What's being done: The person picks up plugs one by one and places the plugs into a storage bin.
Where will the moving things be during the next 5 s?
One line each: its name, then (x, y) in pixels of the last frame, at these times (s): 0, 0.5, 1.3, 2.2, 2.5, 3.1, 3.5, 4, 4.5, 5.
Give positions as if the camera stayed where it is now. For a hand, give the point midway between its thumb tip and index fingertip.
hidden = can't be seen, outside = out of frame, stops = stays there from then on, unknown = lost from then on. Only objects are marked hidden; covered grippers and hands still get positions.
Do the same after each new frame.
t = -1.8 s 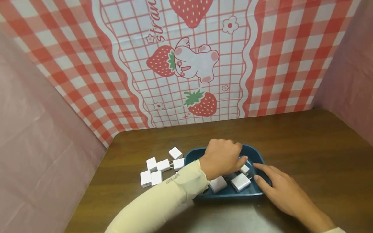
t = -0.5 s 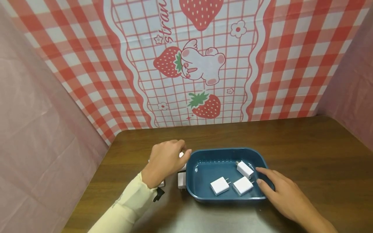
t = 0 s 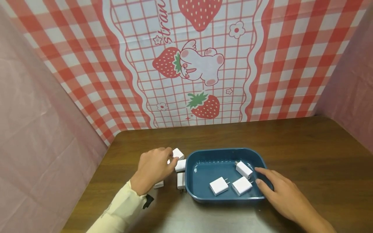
white plug: (159, 184) (159, 184) (159, 184) (159, 177) (159, 177) (159, 171) (160, 172) (162, 169) (166, 167) (176, 162)
left hand: (178, 157) (169, 167) (162, 173) (163, 178) (163, 177) (163, 173) (163, 176) (164, 171) (168, 169) (179, 165)

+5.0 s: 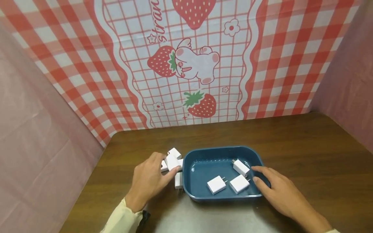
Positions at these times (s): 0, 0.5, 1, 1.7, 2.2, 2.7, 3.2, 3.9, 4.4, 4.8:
white plug: (172, 162) (187, 160) (196, 159) (209, 166) (219, 168) (226, 170) stops
left hand: (176, 165) (190, 162) (198, 162) (211, 169) (220, 170) (228, 170) (228, 169) (219, 164) (206, 158) (194, 155)

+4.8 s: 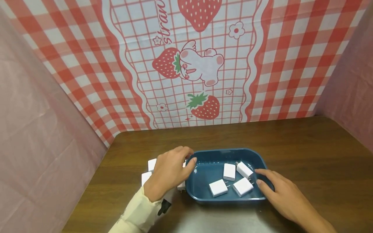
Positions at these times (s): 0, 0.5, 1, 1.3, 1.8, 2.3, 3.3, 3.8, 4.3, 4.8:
left hand: (198, 156) (178, 163) (162, 171) (159, 174) (155, 175) (154, 176) (149, 179) (147, 180) (146, 178) (150, 171)

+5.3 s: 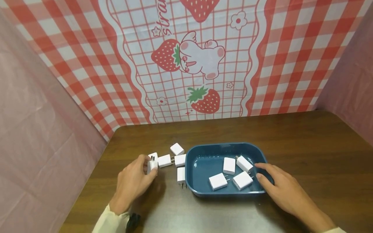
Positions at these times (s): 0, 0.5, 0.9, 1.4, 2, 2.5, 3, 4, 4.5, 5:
white plug: (152, 166) (162, 161) (174, 157) (185, 159) (199, 159) (207, 158) (215, 156) (221, 159) stops
left hand: (157, 164) (166, 158) (178, 154) (189, 156) (204, 156) (212, 155) (220, 152) (225, 156) (225, 153) (226, 153)

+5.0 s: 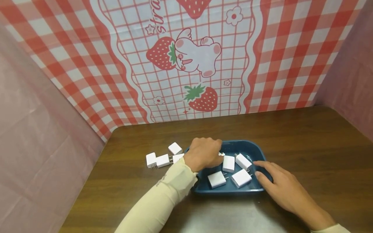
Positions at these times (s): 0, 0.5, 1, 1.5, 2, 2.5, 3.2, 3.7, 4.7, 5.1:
white plug: (221, 157) (214, 161) stops
left hand: (224, 151) (223, 150) (223, 143) (209, 141) (193, 144) (179, 153) (180, 159) stops

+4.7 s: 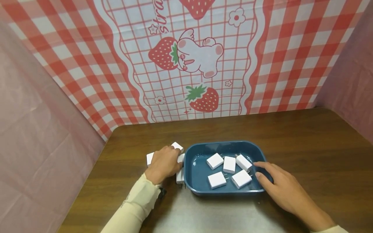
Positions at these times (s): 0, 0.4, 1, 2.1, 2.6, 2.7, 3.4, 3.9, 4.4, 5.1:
white plug: (181, 159) (179, 157) (176, 153) (184, 147) (195, 152) (198, 153) (214, 172) (230, 186) stops
left hand: (183, 160) (182, 157) (179, 151) (187, 147) (198, 152) (201, 153) (218, 171) (221, 171) (203, 163) (181, 162)

